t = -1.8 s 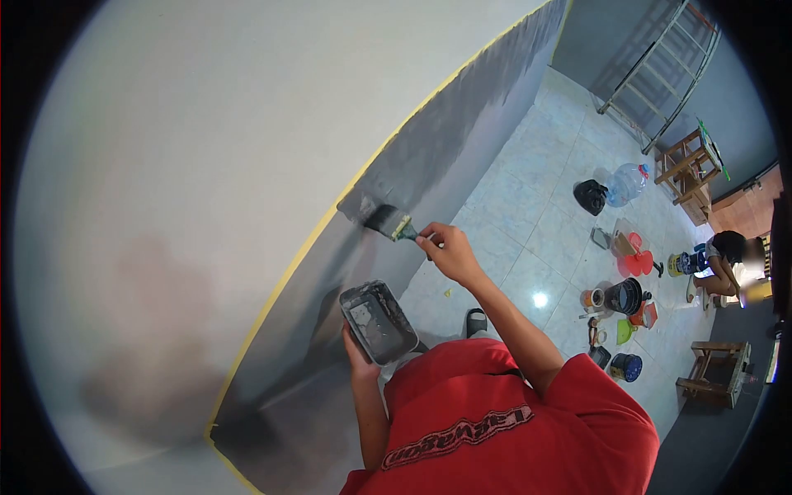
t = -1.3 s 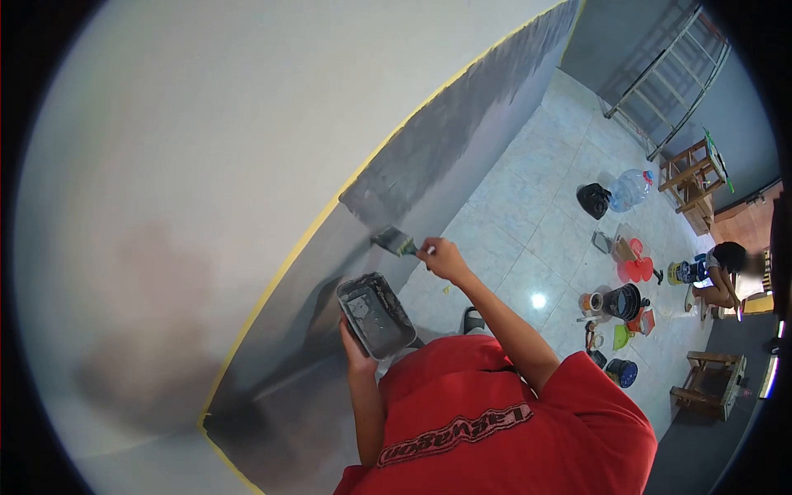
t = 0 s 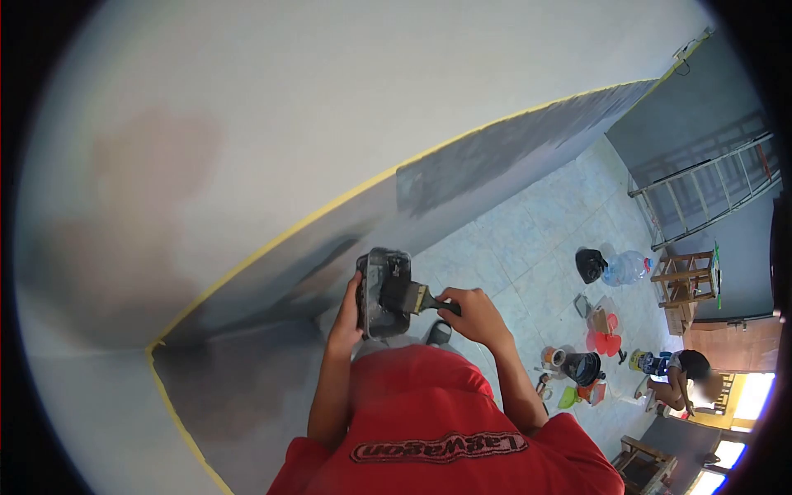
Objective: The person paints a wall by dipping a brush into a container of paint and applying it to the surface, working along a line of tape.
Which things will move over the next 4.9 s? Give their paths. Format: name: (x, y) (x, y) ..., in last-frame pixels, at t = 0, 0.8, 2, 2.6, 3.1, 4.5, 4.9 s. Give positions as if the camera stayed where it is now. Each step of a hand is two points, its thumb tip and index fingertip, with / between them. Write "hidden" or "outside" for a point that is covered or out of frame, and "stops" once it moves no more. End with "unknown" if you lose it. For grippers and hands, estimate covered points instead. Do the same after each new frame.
green-handled paintbrush: (420, 298) (449, 217) (423, 221) (426, 221) (428, 229) (404, 201) (405, 250)
rectangular plastic paint container: (384, 293) (371, 304) (355, 310) (342, 308) (339, 301) (381, 318) (390, 331)
left hand: (354, 273)/(379, 273) (337, 292)/(360, 285) (322, 298)/(345, 288) (312, 292)/(335, 287) (313, 280)/(337, 279) (353, 311)/(371, 302) (362, 323)/(381, 314)
right hand: (443, 311)/(441, 300) (457, 239)/(459, 237) (429, 243)/(430, 243) (437, 247)/(435, 247) (438, 254)/(433, 256) (422, 218)/(412, 237) (412, 258)/(410, 275)

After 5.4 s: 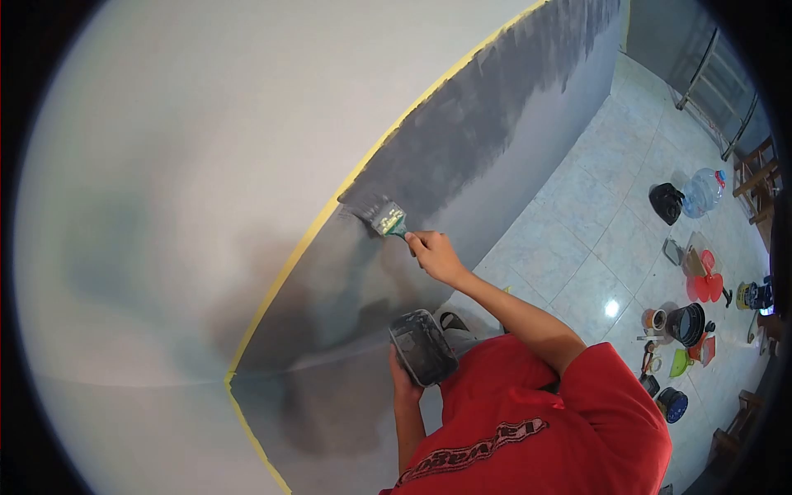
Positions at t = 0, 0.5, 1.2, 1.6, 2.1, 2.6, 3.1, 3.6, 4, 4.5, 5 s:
green-handled paintbrush: (391, 222) (453, 261) (443, 237) (451, 205) (461, 225) (454, 250) (551, 288) (555, 320) (570, 310) (580, 327) (544, 326)
rectangular plastic paint container: (423, 348) (428, 349) (434, 351) (430, 351) (433, 345) (441, 345) (405, 393) (403, 404) (409, 389) (455, 430) (370, 488)
right hand: (409, 235)/(417, 252) (461, 267)/(467, 284) (452, 243)/(461, 258) (461, 220)/(467, 238) (469, 233)/(479, 246) (458, 256)/(470, 263) (552, 303)/(559, 306) (553, 331)/(554, 345) (565, 320)/(563, 336) (579, 340)/(584, 345) (551, 335)/(559, 339)

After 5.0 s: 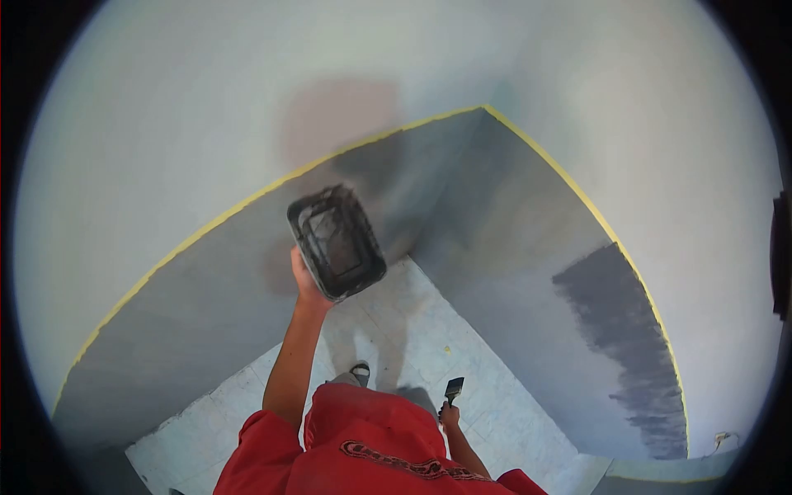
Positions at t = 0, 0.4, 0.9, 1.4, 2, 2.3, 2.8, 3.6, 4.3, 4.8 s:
green-handled paintbrush: (453, 392) (452, 404) (444, 476) (460, 403) (465, 351) (488, 280) (475, 243) (477, 257) (567, 252) (571, 258)
rectangular plastic paint container: (337, 243) (388, 204) (423, 225) (450, 217) (439, 173) (444, 175) (458, 212) (461, 224) (457, 231) (455, 229)
left hand: (299, 239)/(331, 220) (319, 191)/(373, 156) (344, 209)/(402, 183) (395, 199)/(455, 185) (405, 150)/(437, 157) (416, 145)/(440, 158) (450, 182)/(460, 201) (455, 195)/(468, 216) (448, 198)/(461, 215) (445, 197)/(459, 214)
right hand: (444, 400)/(440, 408) (446, 414)/(441, 423) (443, 472)/(436, 480) (459, 409)/(452, 420) (451, 366)/(448, 369) (485, 302)/(478, 299) (478, 273)/(487, 258) (474, 284)/(479, 280) (558, 275)/(538, 271) (565, 278)/(546, 281)

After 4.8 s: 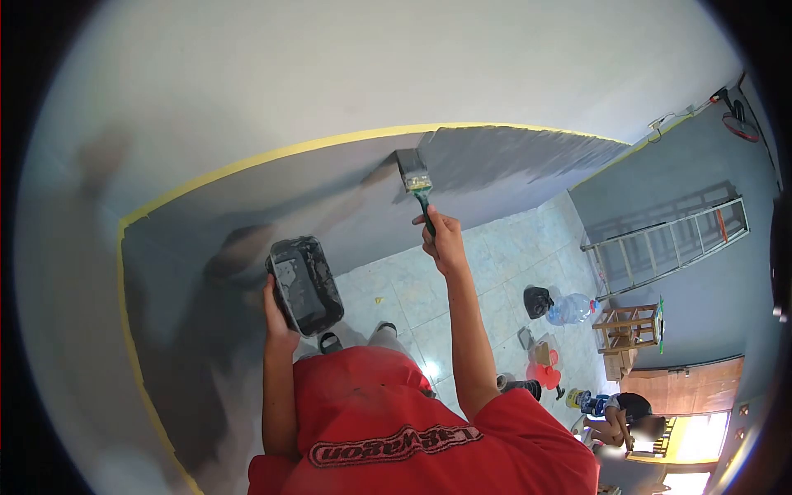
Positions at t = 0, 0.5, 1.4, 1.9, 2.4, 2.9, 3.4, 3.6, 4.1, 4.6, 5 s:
green-handled paintbrush: (418, 182) (420, 189) (429, 184) (392, 232) (407, 189) (385, 238) (390, 234) (393, 226) (433, 189) (394, 236) (426, 190)
right hand: (433, 206)/(418, 225) (433, 209)/(423, 229) (442, 209)/(434, 232) (403, 235)/(404, 250) (418, 210)/(415, 229) (396, 248)/(398, 264) (401, 246)/(402, 260) (404, 240)/(404, 254) (437, 213)/(431, 233) (403, 241)/(407, 256) (434, 211)/(429, 229)

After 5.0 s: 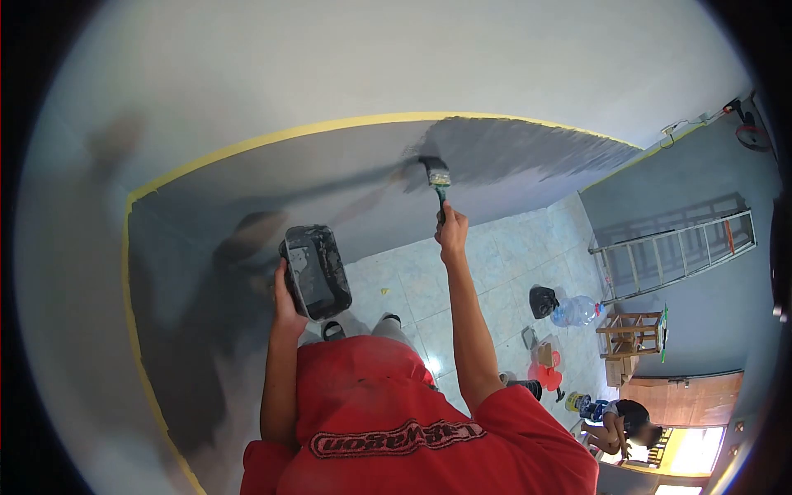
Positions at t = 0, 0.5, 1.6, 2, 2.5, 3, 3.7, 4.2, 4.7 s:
green-handled paintbrush: (439, 179) (399, 229) (441, 157) (440, 156) (433, 161) (440, 159) (405, 202) (354, 256) (349, 268)
rectangular plastic paint container: (317, 272) (319, 274) (314, 270) (314, 270) (313, 269) (311, 268) (316, 266) (264, 274) (239, 278)
right hand: (446, 200)/(440, 219) (406, 235)/(409, 250) (443, 192)/(453, 178) (446, 192)/(454, 174) (441, 196)/(447, 180) (446, 192)/(453, 175) (417, 219)/(419, 211) (384, 281)/(380, 263) (386, 292)/(378, 274)

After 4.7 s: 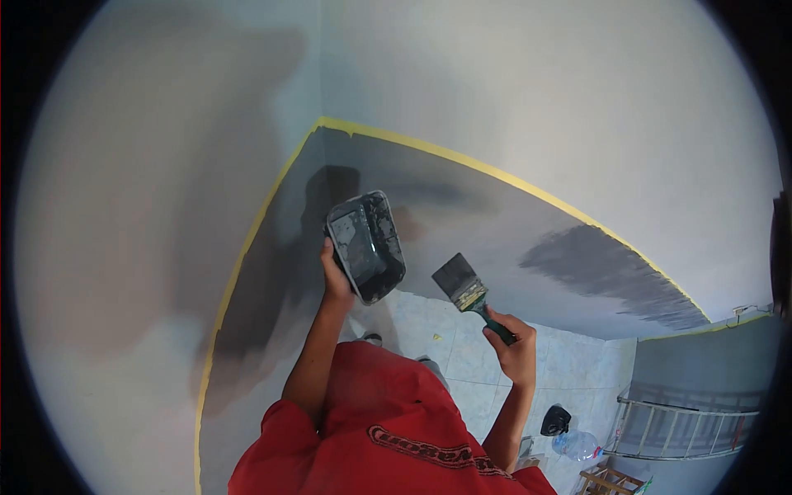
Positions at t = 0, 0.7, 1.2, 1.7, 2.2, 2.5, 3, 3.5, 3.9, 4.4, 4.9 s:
green-handled paintbrush: (469, 296) (465, 298) (469, 298) (479, 298) (502, 318) (493, 317) (479, 317) (474, 318) (493, 293) (539, 276) (563, 256)
rectangular plastic paint container: (366, 246) (331, 252) (331, 248) (345, 245) (444, 273) (466, 283) (465, 287) (462, 289) (463, 270) (462, 271) (458, 275)
left hand: (321, 236)/(350, 224) (297, 232)/(319, 232) (298, 229)/(318, 228) (318, 220)/(339, 223) (435, 236)/(447, 251) (462, 246)/(470, 263) (462, 251)/(469, 270) (456, 255)/(466, 273) (440, 244)/(464, 252) (439, 247)/(463, 254) (435, 249)/(459, 256)
right hand: (486, 332)/(489, 314) (483, 333)/(485, 312) (487, 332)/(489, 310) (491, 334)/(496, 311) (514, 354)/(518, 332) (509, 347)/(507, 326) (498, 343)/(493, 325) (494, 345)/(489, 328) (508, 325)/(501, 318) (536, 307)/(538, 298) (558, 283)/(565, 274)

